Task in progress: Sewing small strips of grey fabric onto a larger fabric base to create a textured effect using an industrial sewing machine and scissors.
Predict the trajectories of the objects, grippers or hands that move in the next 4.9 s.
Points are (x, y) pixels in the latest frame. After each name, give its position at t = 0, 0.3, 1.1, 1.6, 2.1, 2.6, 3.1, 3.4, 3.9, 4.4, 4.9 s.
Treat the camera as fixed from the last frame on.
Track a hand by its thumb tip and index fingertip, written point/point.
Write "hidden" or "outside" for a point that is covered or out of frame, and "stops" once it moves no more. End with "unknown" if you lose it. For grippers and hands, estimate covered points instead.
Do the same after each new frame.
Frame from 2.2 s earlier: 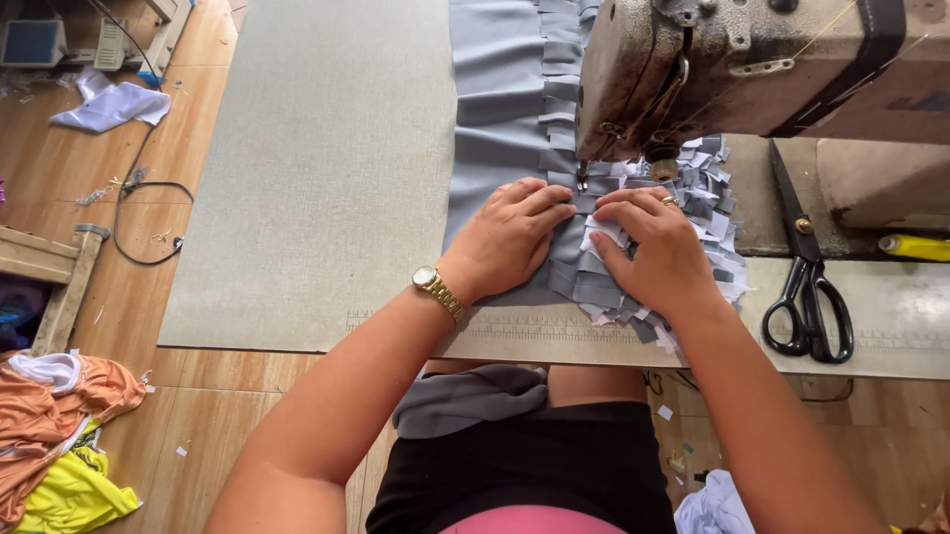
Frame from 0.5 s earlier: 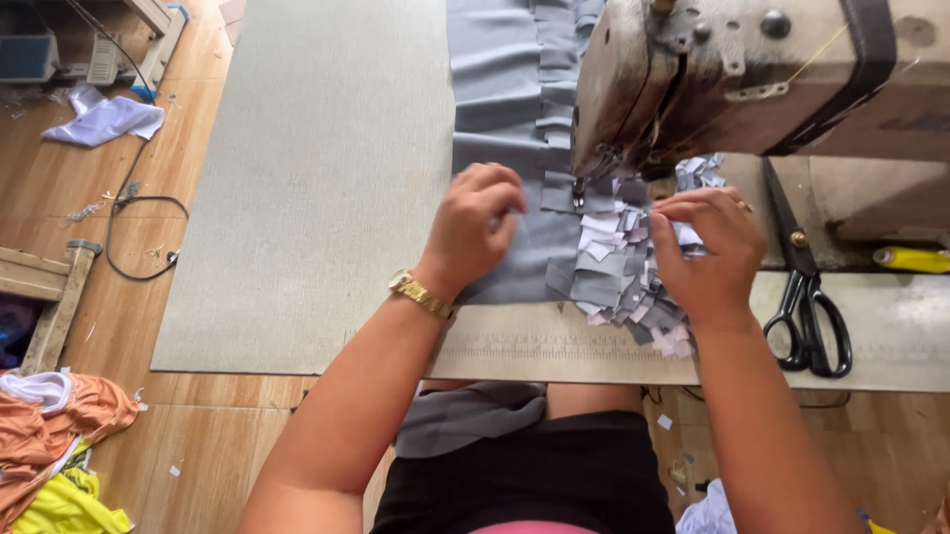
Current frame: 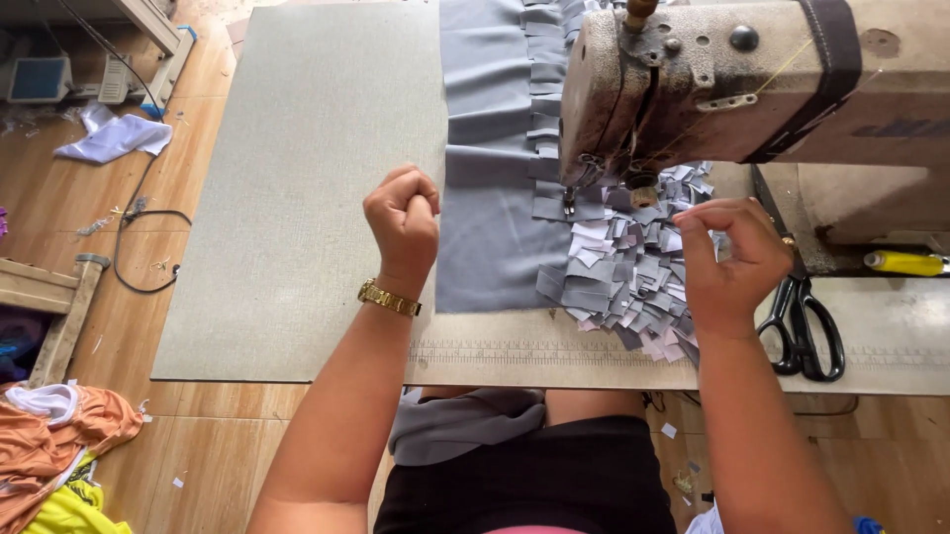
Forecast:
left hand: (417, 206)/(431, 219) (436, 216)/(448, 229) (531, 268)/(532, 253) (540, 291)/(558, 291) (576, 315)/(595, 289) (547, 288)/(571, 281) (573, 312)/(585, 288) (588, 289)/(574, 283) (577, 290)/(556, 266) (554, 275)/(562, 271) (507, 289)/(516, 300)
right hand: (690, 211)/(684, 224) (702, 211)/(690, 219) (698, 212)/(688, 219) (697, 204)/(689, 218) (695, 204)/(688, 216) (694, 204)/(687, 217) (699, 206)/(689, 217) (629, 247)/(634, 239) (589, 267)/(596, 252) (548, 311)/(563, 238) (603, 306)/(598, 280)

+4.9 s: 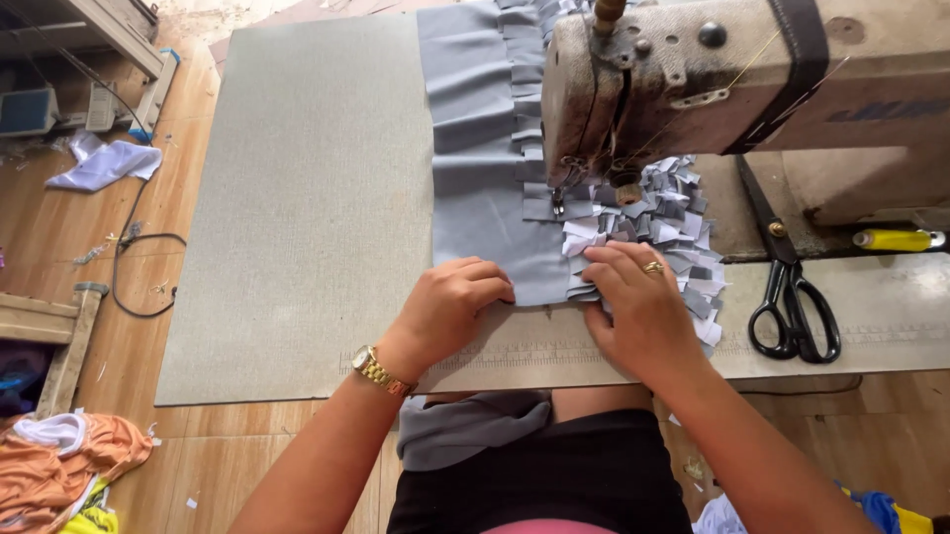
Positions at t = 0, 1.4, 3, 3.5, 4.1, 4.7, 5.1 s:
grey fabric base with sewn fringe: (552, 193) (559, 240) stops
long grey fabric piece: (475, 426) (503, 422) outside (283, 397) (264, 251) (282, 244) (261, 301)
left hand: (497, 292)/(506, 303) (483, 454)/(494, 436) outside outside/(46, 441) (386, 326)/(386, 308) (474, 352)/(483, 325) (374, 410)/(350, 405)
right hand: (593, 303)/(586, 278) (646, 426)/(648, 421) unknown

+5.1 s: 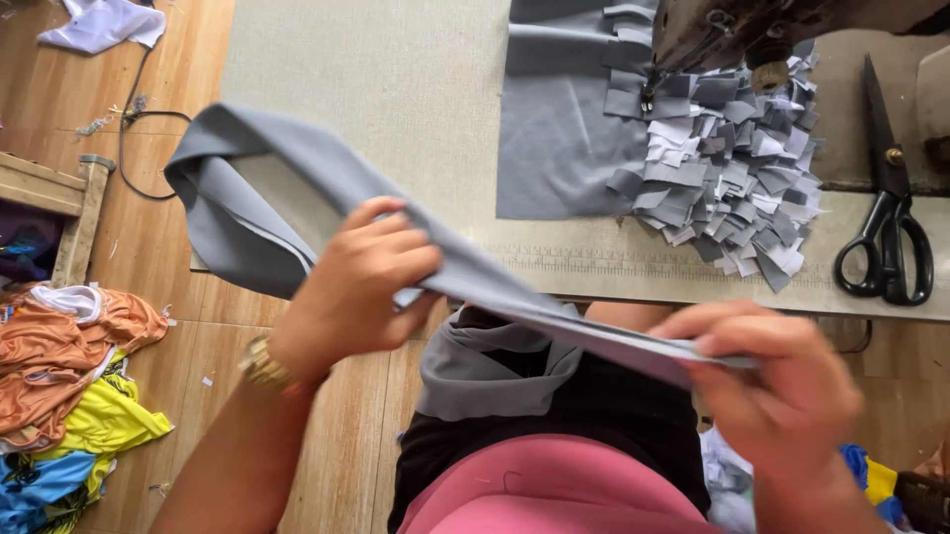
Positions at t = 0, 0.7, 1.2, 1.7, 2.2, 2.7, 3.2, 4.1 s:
black tailor's scissors: (891, 185) (891, 185) (888, 197) (720, 249) (548, 302) (543, 296) (531, 300) (483, 249)
long grey fabric piece: (327, 163) (337, 184) (379, 188) (374, 209) (380, 208) (384, 210) (382, 207) (378, 198)
left hand: (444, 297)/(421, 288) (396, 244)/(395, 183) (419, 247)/(429, 209) (416, 245)/(388, 181) (421, 257)/(368, 176) (426, 262)/(372, 178) (425, 264)/(367, 176) (424, 264)/(376, 205)
right hand: (677, 354)/(707, 342) (414, 247)/(417, 202) (853, 268)/(898, 246) unknown

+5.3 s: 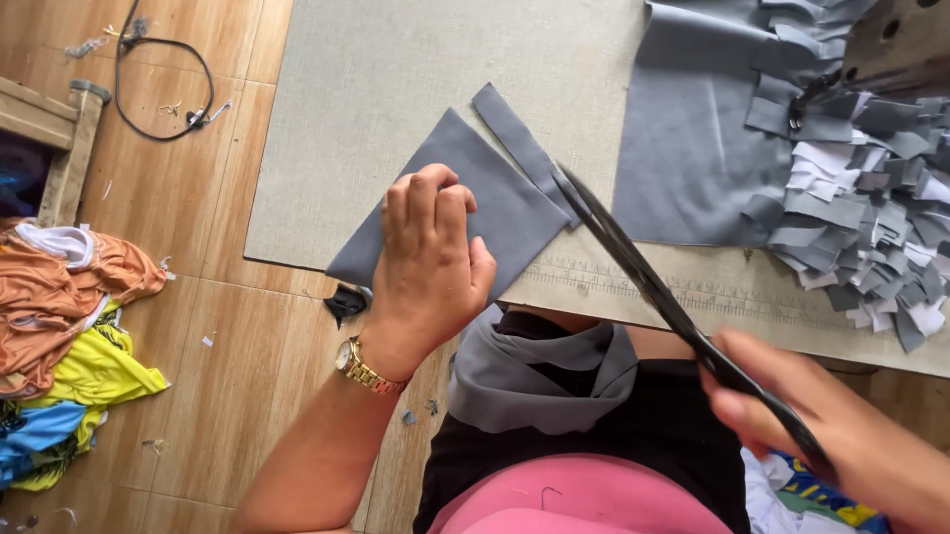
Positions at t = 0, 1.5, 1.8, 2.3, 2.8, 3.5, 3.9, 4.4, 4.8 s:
black tailor's scissors: (675, 314) (601, 297) (601, 291) (572, 257) (553, 227) outside outside outside outside
long grey fabric piece: (475, 208) (472, 204) (472, 201) (470, 202) (476, 219) (599, 532) (665, 350) (588, 349) (608, 347)
left hand: (474, 244)/(467, 214) (511, 263)/(472, 224) (512, 264)/(474, 224) (512, 263)/(473, 224) (513, 264)/(475, 223) outside (673, 428)/(692, 382) (583, 410)/(555, 411) (646, 384)/(672, 379)
right hand: (703, 393)/(717, 409) (612, 363)/(672, 373) (607, 355)/(673, 369) (579, 324)/(641, 334) (550, 287)/(620, 299) outside outside outside outside

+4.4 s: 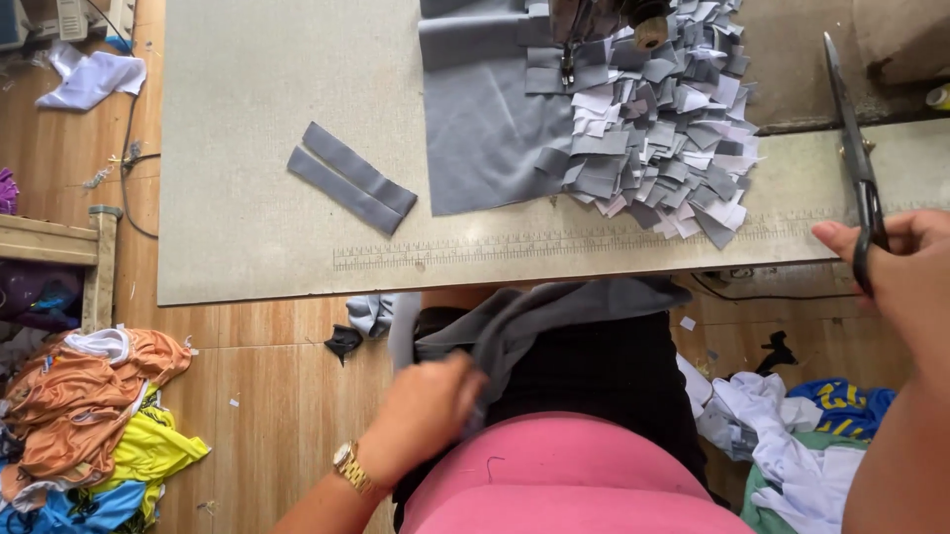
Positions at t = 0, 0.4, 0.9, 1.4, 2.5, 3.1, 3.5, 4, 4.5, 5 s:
black tailor's scissors: (861, 171) (853, 155) (840, 138) (833, 141) (814, 179) (822, 146) stops
long grey fabric piece: (512, 323) (540, 320) (452, 341) (479, 350) stops
narrow grey fabric strip: (359, 168) (359, 168) (359, 168) (359, 168) (945, 65) (818, 101) stops
narrow grey fabric strip: (344, 190) (344, 190) (344, 190) (344, 190) (915, 107) (881, 222) (546, 248) (406, 206) (510, 185) (506, 152)
left hand: (477, 372)/(458, 379) (557, 342)/(583, 332) (546, 327)/(540, 326) (426, 249)/(423, 254) (902, 52)/(905, 46) (859, 272)/(855, 253) (414, 193)/(409, 181) (249, 181)/(248, 176) (505, 182)/(506, 172) (505, 157)/(500, 163)
right hand: (815, 220)/(845, 244) (814, 221)/(855, 234) (811, 203)/(856, 170) (803, 218)/(840, 180) (801, 228)/(833, 207) (795, 280)/(947, 173) (632, 287)/(618, 271) (556, 229)/(534, 232) (567, 183)/(538, 184) (613, 137)/(601, 87)

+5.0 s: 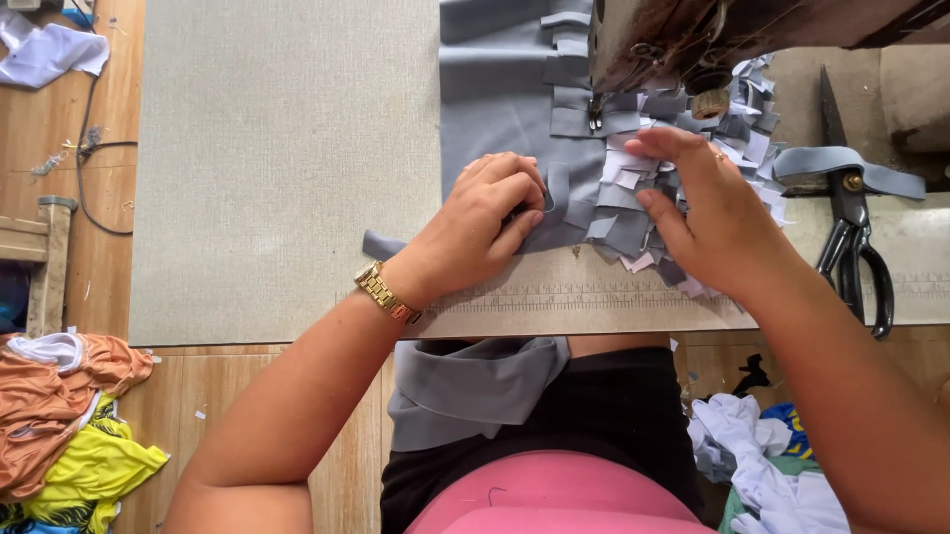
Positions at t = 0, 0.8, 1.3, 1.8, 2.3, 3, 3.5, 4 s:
grey fabric base with sewn fringe: (594, 133) (594, 133) (594, 133) (594, 133) (593, 110) (595, 103) (593, 102) (587, 94)
narrow grey fabric strip: (534, 200) (582, 137) (587, 148) (608, 140) (620, 145) (610, 144) (603, 141) (602, 130)
left hand: (537, 210)/(532, 216) (560, 125)/(560, 129) (556, 143)/(551, 135) (574, 142)/(575, 146) (569, 171)/(593, 153) (564, 173)/(586, 152) (559, 167)/(582, 149) (566, 154)/(587, 134)
right hand: (649, 193)/(642, 142) (627, 145)/(623, 140) (626, 155)/(629, 127) (651, 125)/(665, 122) (641, 166)/(644, 151) (624, 183)/(623, 151) (621, 177)/(619, 140) (618, 164)/(618, 121)

